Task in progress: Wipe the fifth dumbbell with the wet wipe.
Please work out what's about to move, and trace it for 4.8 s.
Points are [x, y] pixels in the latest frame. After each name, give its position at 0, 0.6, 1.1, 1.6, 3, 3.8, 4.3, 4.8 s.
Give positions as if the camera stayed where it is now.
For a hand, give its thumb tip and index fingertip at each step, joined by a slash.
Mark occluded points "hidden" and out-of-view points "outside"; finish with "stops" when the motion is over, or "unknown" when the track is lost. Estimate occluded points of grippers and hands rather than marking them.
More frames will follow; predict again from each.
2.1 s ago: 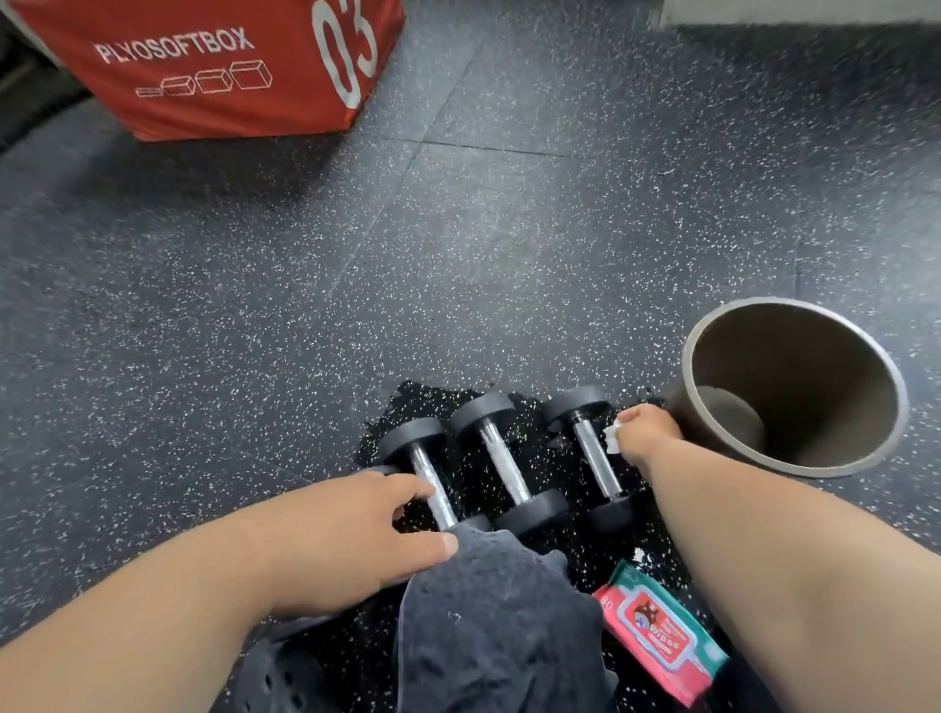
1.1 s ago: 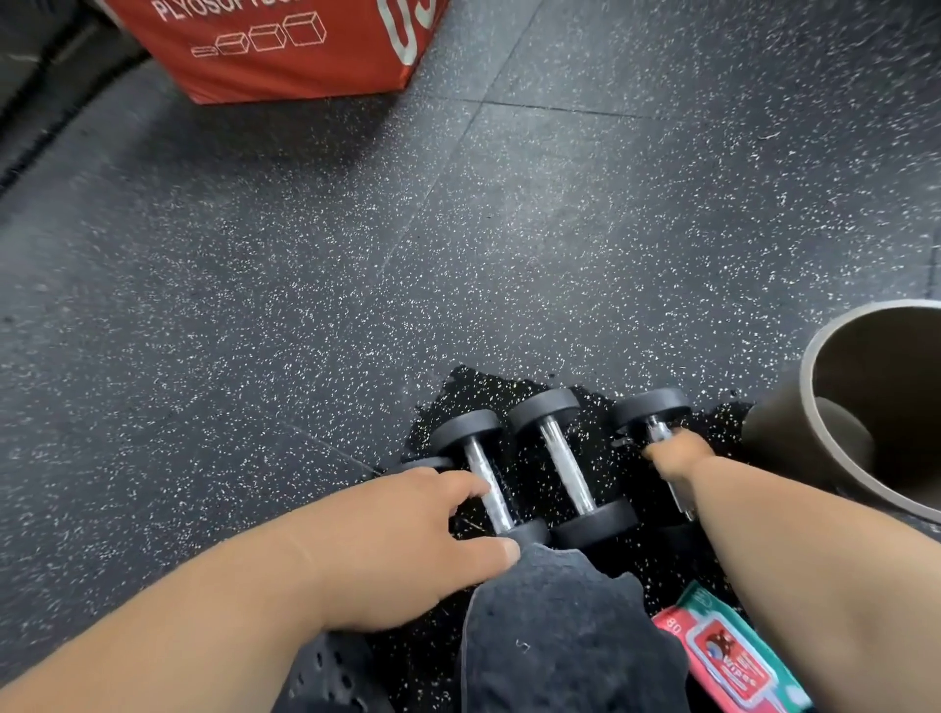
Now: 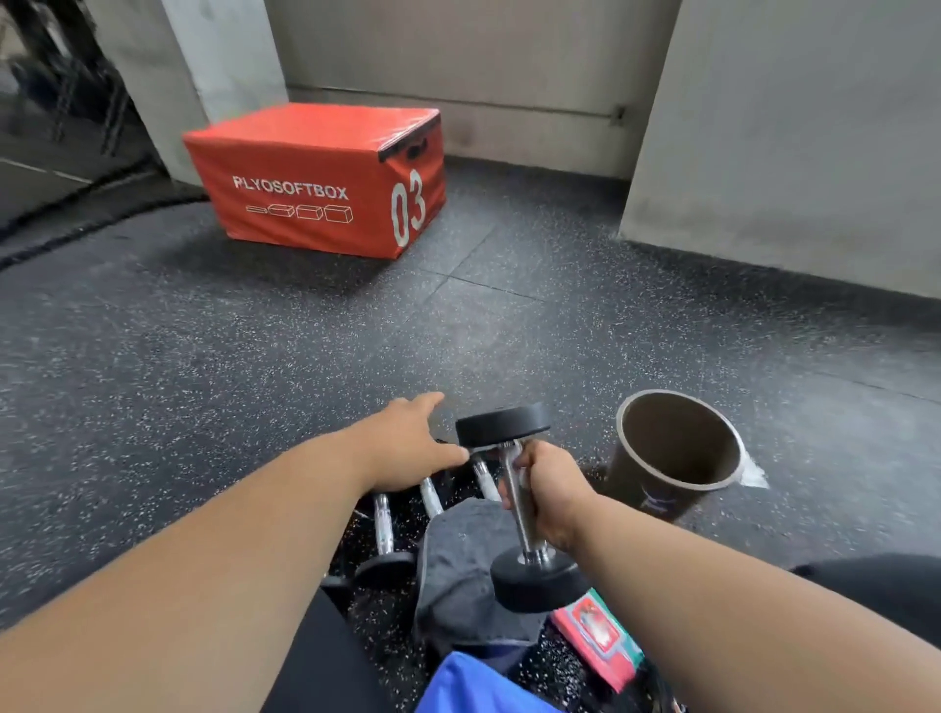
black dumbbell with chrome handle: [522, 507] [483, 561] [484, 566] [492, 584] [483, 567] stops
white wet wipe: hidden hidden [469, 512] [501, 515] [474, 528] [474, 538] stops
left hand: [469, 454]/[445, 387] [479, 473]/[437, 462] [469, 473]/[431, 474] [488, 491]/[439, 471] [474, 470]/[440, 469] stops
right hand: [522, 467]/[503, 465] [463, 523]/[450, 533] [468, 531]/[453, 523] [511, 529]/[493, 507] [475, 564]/[455, 504] [482, 521]/[470, 480] [470, 534]/[474, 523] [453, 578]/[469, 503]

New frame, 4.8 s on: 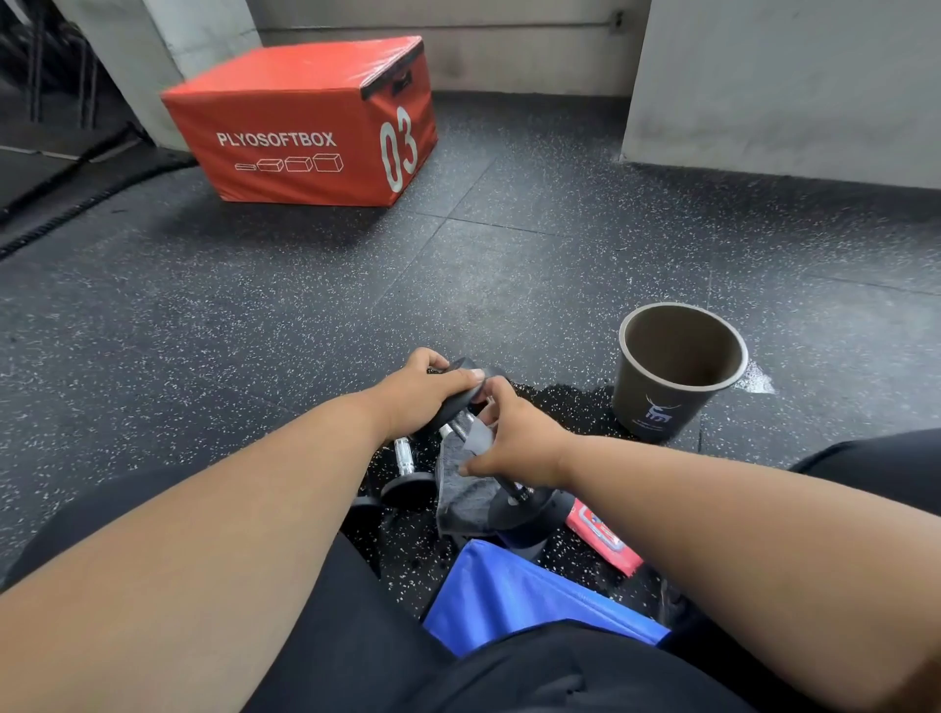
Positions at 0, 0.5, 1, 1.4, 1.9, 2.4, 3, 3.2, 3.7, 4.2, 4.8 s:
white wet wipe: [478, 437] [487, 413] [473, 409] [473, 416] [462, 426] [469, 417] [466, 416] [465, 415] [453, 433] hidden hidden
right hand: [464, 468]/[474, 405] [478, 398]/[483, 397] [466, 419]/[466, 407] [473, 410]/[475, 415] [458, 428]/[451, 424] [442, 417]/[449, 414] [438, 435]/[433, 431] [434, 423]/[440, 411] [452, 439]/[442, 435] [439, 429]/[442, 416] [451, 444]/[448, 436]

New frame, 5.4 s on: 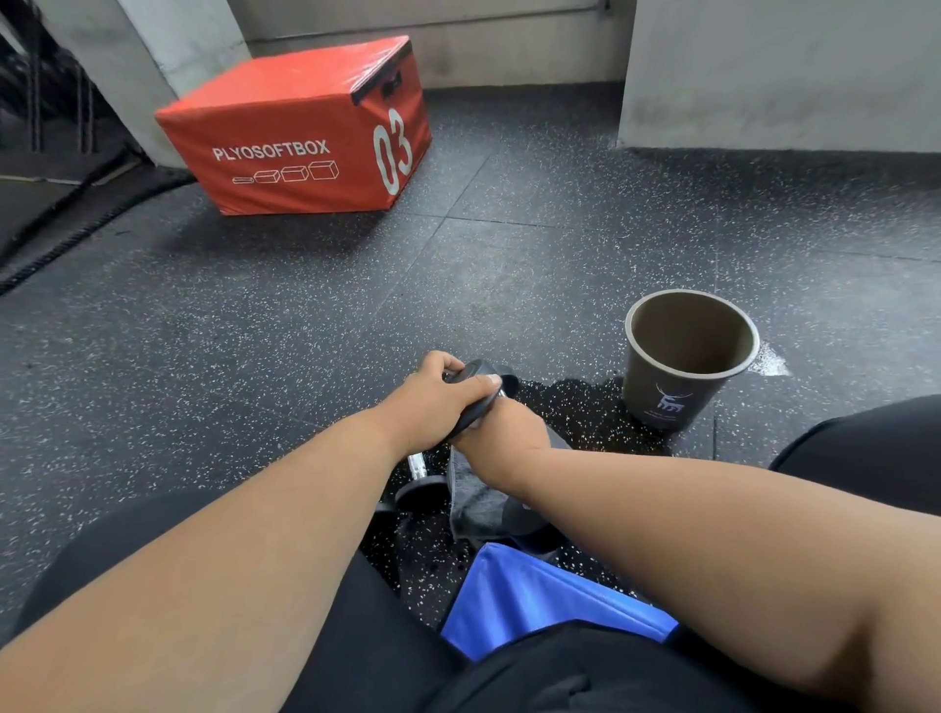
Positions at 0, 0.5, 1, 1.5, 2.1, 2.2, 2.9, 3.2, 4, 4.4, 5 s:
white wet wipe: hidden hidden [497, 403] [482, 425] [488, 439] [489, 439] [505, 428] [508, 442] [512, 442] [517, 444] [526, 456]
left hand: [502, 376]/[470, 372] [493, 377]/[463, 373] [488, 374]/[455, 375] [487, 374]/[457, 375] [483, 375]/[453, 379] stops
right hand: [467, 429]/[463, 418] [457, 456]/[455, 445] [497, 423]/[483, 416] [474, 447]/[465, 425] [491, 450]/[481, 453] [491, 447]/[485, 453] [514, 422]/[491, 419] [508, 441]/[499, 444] [528, 441]/[518, 451] [539, 447]/[527, 453] [513, 422]/[511, 423]

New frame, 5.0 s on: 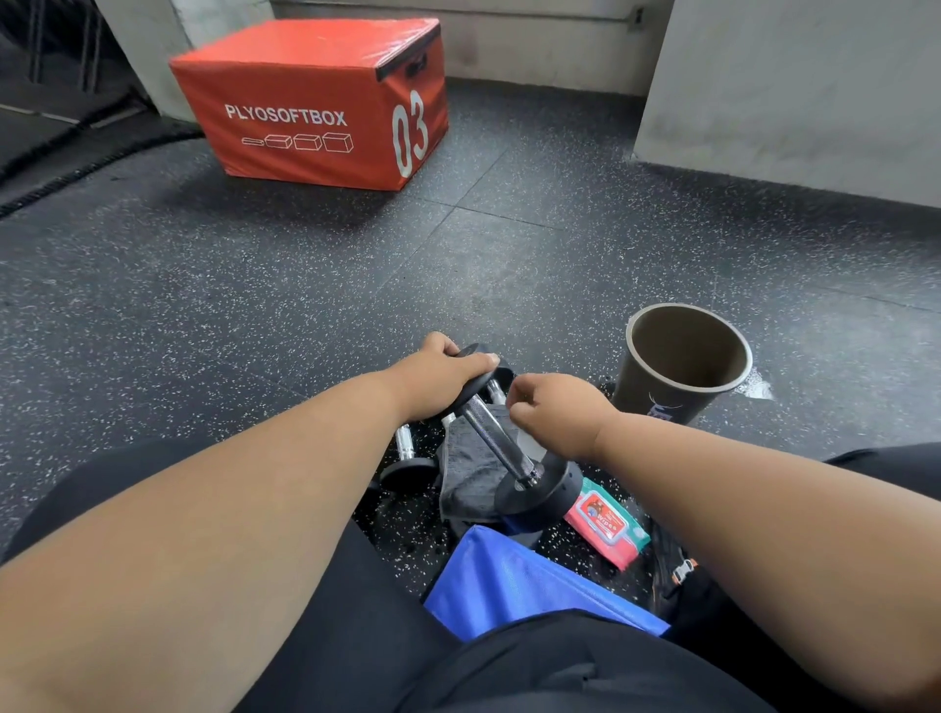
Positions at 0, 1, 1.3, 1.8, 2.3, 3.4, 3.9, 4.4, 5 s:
white wet wipe: [526, 442] hidden hidden hidden [480, 512] [513, 466] [523, 461] [530, 440] [529, 407]
right hand: [517, 408]/[514, 410] [448, 469]/[472, 475] [420, 496]/[443, 487] [422, 507]/[407, 487] [454, 474]/[439, 474] [468, 450]/[458, 451] [483, 436]/[465, 444] [478, 422]/[463, 431] [478, 391]/[497, 381]

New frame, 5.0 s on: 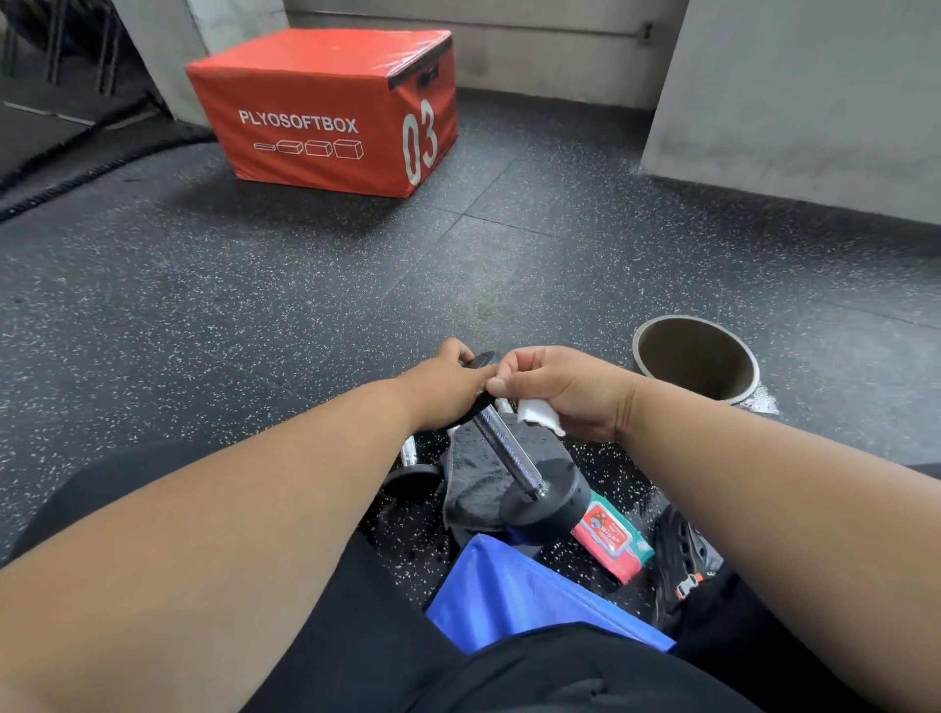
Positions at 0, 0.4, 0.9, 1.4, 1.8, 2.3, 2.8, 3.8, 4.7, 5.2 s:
white wet wipe: [538, 416] [506, 423] [486, 399] [506, 435] [512, 445] [478, 519] [486, 540] [507, 405] [523, 414] [505, 446]
left hand: [504, 363]/[473, 361] [485, 380]/[473, 369] [473, 387]/[466, 369] [485, 382]/[467, 365] [495, 377]/[470, 365] [505, 361]/[469, 369] [502, 362]/[468, 369] [517, 370]/[479, 367] [513, 368]/[476, 369] [499, 363]/[466, 370]
right hand: [487, 399]/[506, 390] [470, 381]/[466, 372] [473, 384]/[473, 387] [464, 393]/[472, 390] [471, 396]/[476, 403] [435, 492]/[442, 480] [425, 520]/[434, 511] [532, 439]/[513, 418] [522, 412]/[511, 414] [503, 456]/[484, 446]

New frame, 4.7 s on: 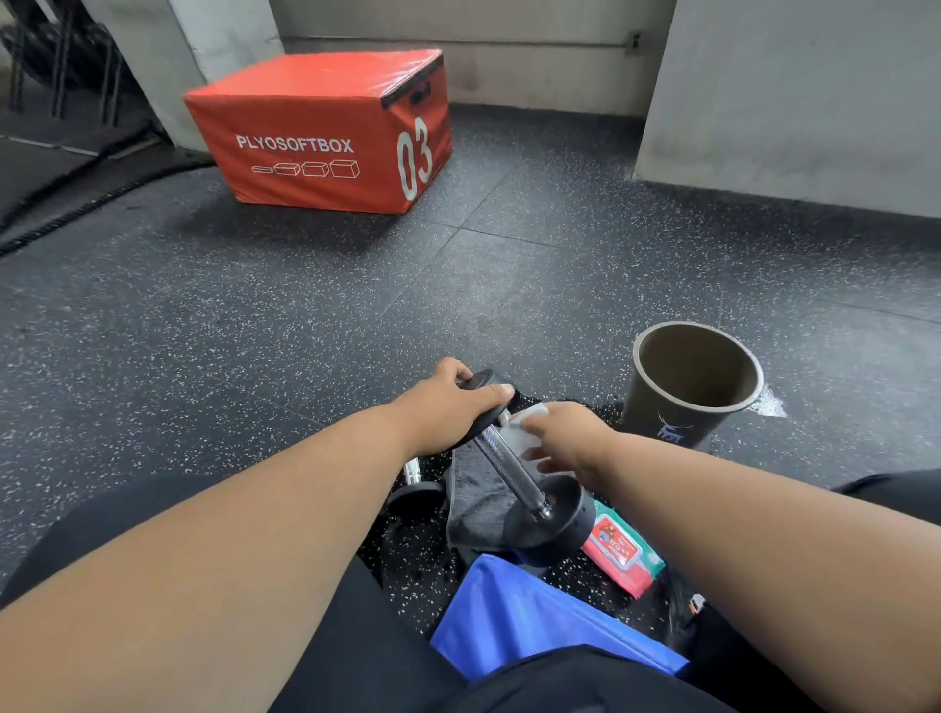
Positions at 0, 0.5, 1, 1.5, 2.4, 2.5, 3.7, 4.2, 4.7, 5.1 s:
white wet wipe: [523, 429] [505, 465] [482, 436] [501, 451] [503, 462] [505, 417] [497, 441] [514, 462] [524, 493] [532, 437]
left hand: [510, 385]/[473, 386] [496, 380]/[464, 388] [502, 381]/[468, 386] [497, 379]/[464, 390] [481, 377]/[447, 389] [482, 375]/[448, 388] [488, 376]/[450, 387] [487, 378]/[451, 391] [491, 375]/[452, 389] [500, 378]/[466, 389]
right hand: [522, 428]/[512, 430] [504, 475]/[484, 465] [497, 488]/[498, 481] [513, 508]/[510, 480] [517, 432]/[497, 441] [525, 403]/[509, 423] [498, 437]/[503, 443] [512, 472]/[515, 471] [529, 500]/[535, 494] [538, 420]/[545, 426]

